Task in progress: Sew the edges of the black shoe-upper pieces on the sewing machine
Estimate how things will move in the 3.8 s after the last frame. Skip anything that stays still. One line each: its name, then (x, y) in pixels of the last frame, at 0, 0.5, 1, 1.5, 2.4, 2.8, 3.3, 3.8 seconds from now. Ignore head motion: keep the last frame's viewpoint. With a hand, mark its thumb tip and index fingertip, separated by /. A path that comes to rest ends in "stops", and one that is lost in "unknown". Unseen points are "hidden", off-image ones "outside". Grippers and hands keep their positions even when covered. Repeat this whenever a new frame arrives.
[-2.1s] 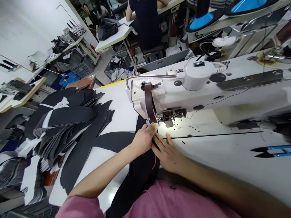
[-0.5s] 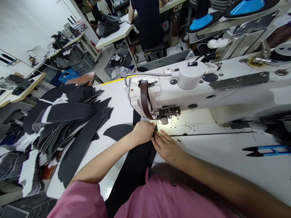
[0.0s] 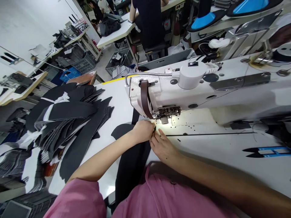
black panel with orange piping: (133, 162) (132, 163) (130, 163) (133, 154) (133, 122) (134, 116) (132, 112) (128, 113)
curved black fabric piece: (127, 130) (127, 132) (126, 137) (133, 124) (131, 115) (131, 109) (130, 106) (122, 98)
left hand: (153, 129)/(151, 128) (150, 135)/(153, 128) (152, 133)/(154, 127) (152, 132)/(154, 127) (152, 131)/(154, 129) (151, 126)/(153, 127) (148, 121)/(154, 123) (149, 120)/(150, 122)
right hand: (153, 146)/(149, 139) (151, 151)/(149, 143) (154, 149)/(151, 140) (155, 143)/(152, 141) (151, 154)/(152, 138) (151, 155)/(152, 137) (152, 157)/(146, 139) (142, 151)/(141, 128)

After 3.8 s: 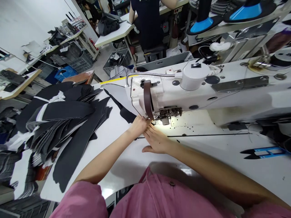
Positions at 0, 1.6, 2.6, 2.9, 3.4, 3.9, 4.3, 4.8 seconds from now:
black panel with orange piping: (127, 114) hidden (141, 152) (143, 144) (143, 145) (140, 123) stops
curved black fabric piece: (121, 99) hidden (128, 112) (136, 107) (135, 107) (136, 110) (137, 111) (137, 114)
small white fabric piece: (22, 170) (7, 174) (123, 134) (131, 123) (131, 124) (140, 127) (145, 127) (147, 128)
left hand: (149, 121)/(149, 123) (30, 173)/(27, 171) (144, 123)/(142, 118) (148, 118)/(148, 115) (149, 119)/(149, 119) (150, 138)/(155, 134) (151, 139)/(154, 138) (152, 142)/(155, 142)

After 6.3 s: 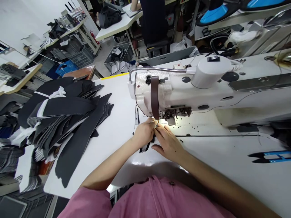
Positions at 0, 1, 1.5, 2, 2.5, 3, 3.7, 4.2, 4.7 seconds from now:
black panel with orange piping: (142, 117) (142, 114) (140, 114) (140, 115) (141, 113) (141, 111) (140, 107) (126, 107) (126, 105)
curved black fabric piece: (139, 112) hidden hidden hidden hidden hidden hidden (113, 100) (113, 99)
small white fabric piece: hidden hidden hidden hidden hidden hidden (145, 136) (145, 121) (144, 122)
right hand: (152, 146)/(152, 131) (173, 122)/(173, 114) (172, 123)/(172, 113) (172, 122)/(172, 112) (173, 128)/(170, 127) (154, 132)/(150, 131) (155, 132)/(150, 132) (167, 135)/(158, 135) (165, 132)/(160, 134)

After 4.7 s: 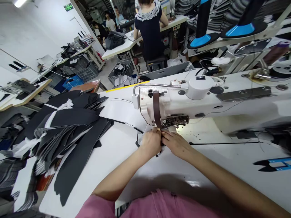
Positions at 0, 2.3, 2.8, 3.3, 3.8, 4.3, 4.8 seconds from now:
black panel with orange piping: (130, 115) (137, 126) hidden hidden hidden hidden hidden
curved black fabric piece: (118, 110) (135, 118) hidden hidden hidden hidden hidden
black panel with orange piping: hidden hidden hidden (110, 168) (126, 153) (127, 165) (115, 176)
curved black fabric piece: (78, 154) (78, 154) (78, 154) (78, 154) (79, 151) (76, 153) (88, 149)
left hand: (157, 141)/(159, 136) (140, 139)/(137, 131) unknown

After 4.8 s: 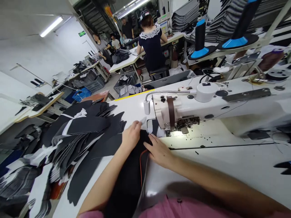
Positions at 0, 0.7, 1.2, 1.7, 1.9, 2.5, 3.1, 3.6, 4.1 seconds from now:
black panel with orange piping: (130, 182) (145, 184) (148, 183) (151, 182) (152, 183) (152, 183) (151, 184) (152, 182) (150, 176)
curved black fabric piece: (107, 151) (124, 155) (129, 152) (132, 150) (132, 151) (133, 151) (140, 144) (144, 144) (145, 145)
left hand: (138, 128)/(142, 123) (157, 145)/(162, 139) (163, 145)/(168, 137) (167, 141)/(170, 135) (168, 141)/(170, 135) (167, 142)/(169, 140) (169, 142)/(168, 139) stops
right hand: (148, 152)/(144, 142) (164, 165)/(156, 153) (170, 163)/(159, 153) (172, 159)/(162, 149) (173, 159)/(162, 149) (172, 160)/(164, 149) (175, 161)/(167, 151) stops

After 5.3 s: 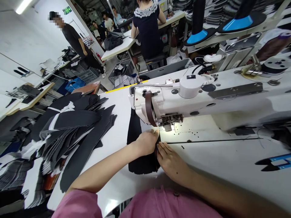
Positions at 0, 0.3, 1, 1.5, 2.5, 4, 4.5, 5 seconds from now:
black panel with orange piping: (140, 148) (138, 135) (138, 124) (135, 119) (127, 121) (83, 122) (121, 154) (135, 152)
curved black fabric piece: (135, 126) (134, 122) (134, 116) (132, 113) (118, 110) (64, 117) (119, 122) (125, 120)
bundle of small white fabric pieces: (32, 148) (32, 148) (32, 148) (32, 148) (32, 148) (15, 178) hidden hidden
left hand: (153, 143)/(157, 135) (153, 141)/(157, 135) (153, 133)/(156, 132) (150, 129)/(155, 130) (152, 124)/(151, 126) (35, 183)/(38, 178) unknown
right hand: (161, 157)/(157, 152) (156, 168)/(156, 148) (156, 162)/(154, 145) (157, 169)/(151, 147) (146, 154)/(145, 133) (105, 120)/(103, 120) (136, 155)/(130, 155) (149, 146)/(144, 151)

